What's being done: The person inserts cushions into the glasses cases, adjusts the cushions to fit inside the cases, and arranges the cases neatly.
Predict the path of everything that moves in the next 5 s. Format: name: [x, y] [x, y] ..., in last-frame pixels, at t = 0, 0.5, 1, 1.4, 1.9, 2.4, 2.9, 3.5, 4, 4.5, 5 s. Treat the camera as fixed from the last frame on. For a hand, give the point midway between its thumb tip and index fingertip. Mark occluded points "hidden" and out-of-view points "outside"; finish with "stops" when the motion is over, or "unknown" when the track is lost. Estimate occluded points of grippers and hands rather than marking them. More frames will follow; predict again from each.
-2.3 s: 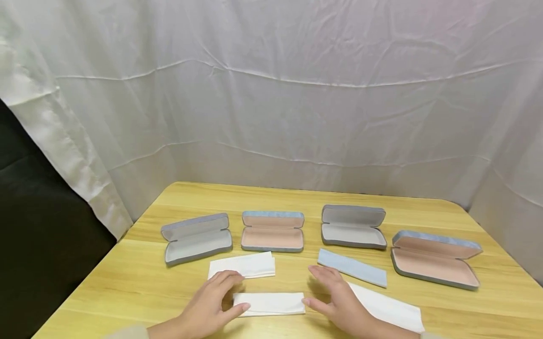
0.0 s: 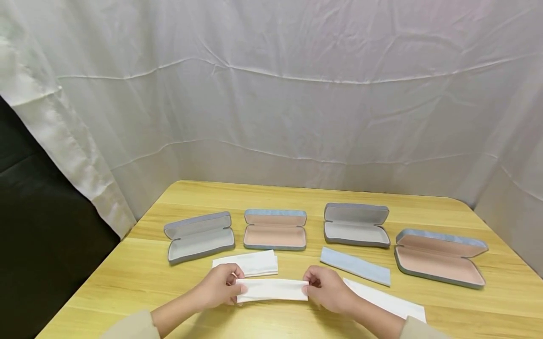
folded white cloth: [271, 290] [273, 270] [275, 250] [275, 240] [275, 233] [275, 233] [276, 236] [275, 238] [281, 237] stops
left hand: [248, 286] [248, 271] [248, 250] [249, 240] [251, 231] [252, 232] [254, 232] [251, 234] [252, 227] stops
right hand: [304, 288] [304, 267] [306, 247] [304, 239] [302, 233] [301, 233] [300, 235] [304, 233] [313, 217] [302, 212] [302, 212]

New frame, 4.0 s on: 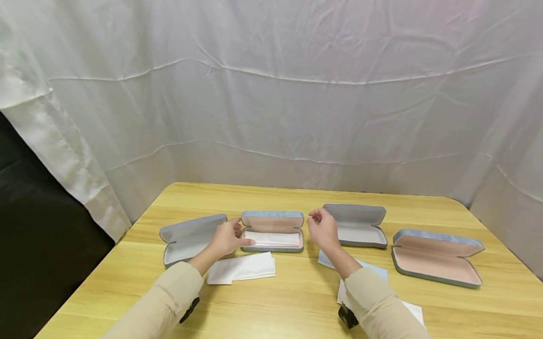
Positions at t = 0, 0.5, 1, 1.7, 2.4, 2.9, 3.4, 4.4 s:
left hand: [249, 229] [252, 229] [252, 230] [259, 231] [259, 231] [259, 232] [260, 232] [262, 236]
right hand: [310, 218] [299, 213] [299, 213] [303, 219] [300, 216] [299, 219] [299, 228] [299, 232]

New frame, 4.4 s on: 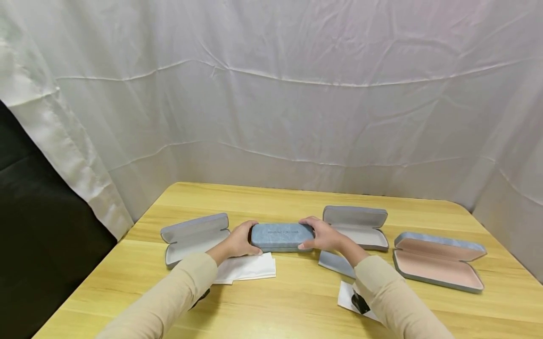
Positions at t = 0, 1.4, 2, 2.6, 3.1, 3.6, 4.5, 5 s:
left hand: [263, 237] [263, 235] [259, 234] [243, 250] [227, 266] [221, 266] [220, 267] [219, 271]
right hand: [300, 233] [301, 232] [299, 228] [286, 252] [280, 259] [274, 262] stops

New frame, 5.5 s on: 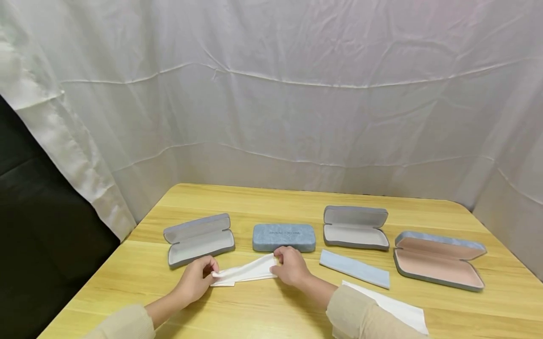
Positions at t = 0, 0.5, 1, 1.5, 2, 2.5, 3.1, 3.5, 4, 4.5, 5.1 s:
unevenly folded white cloth: [245, 271] [244, 274] [240, 268] [229, 260] [217, 252] [206, 249] [203, 241] [201, 240] [202, 242] stops
left hand: [219, 275] [220, 270] [216, 267] [203, 263] [191, 258] [180, 255] [178, 248] [176, 247] [176, 248] [175, 251] [173, 251]
right hand: [273, 261] [275, 266] [271, 261] [262, 252] [248, 242] [238, 238] [234, 230] stops

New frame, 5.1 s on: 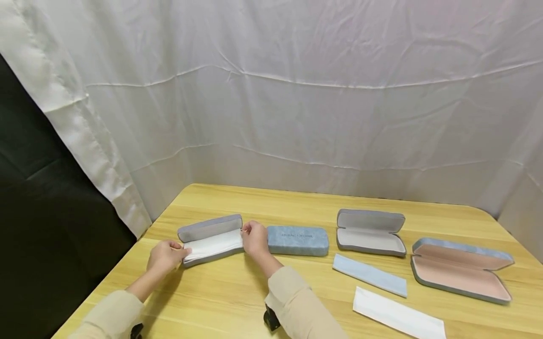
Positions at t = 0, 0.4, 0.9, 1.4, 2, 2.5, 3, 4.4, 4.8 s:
gray glasses case: [212, 240] [212, 240] [211, 239] [212, 242] [214, 247] [216, 248] [215, 249] stops

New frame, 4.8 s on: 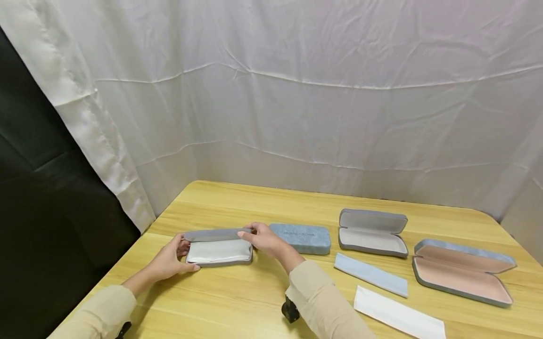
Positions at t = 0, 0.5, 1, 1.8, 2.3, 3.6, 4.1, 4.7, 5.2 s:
right hand: [242, 230] [240, 231] [240, 234] [241, 237] [241, 238] [240, 246] stops

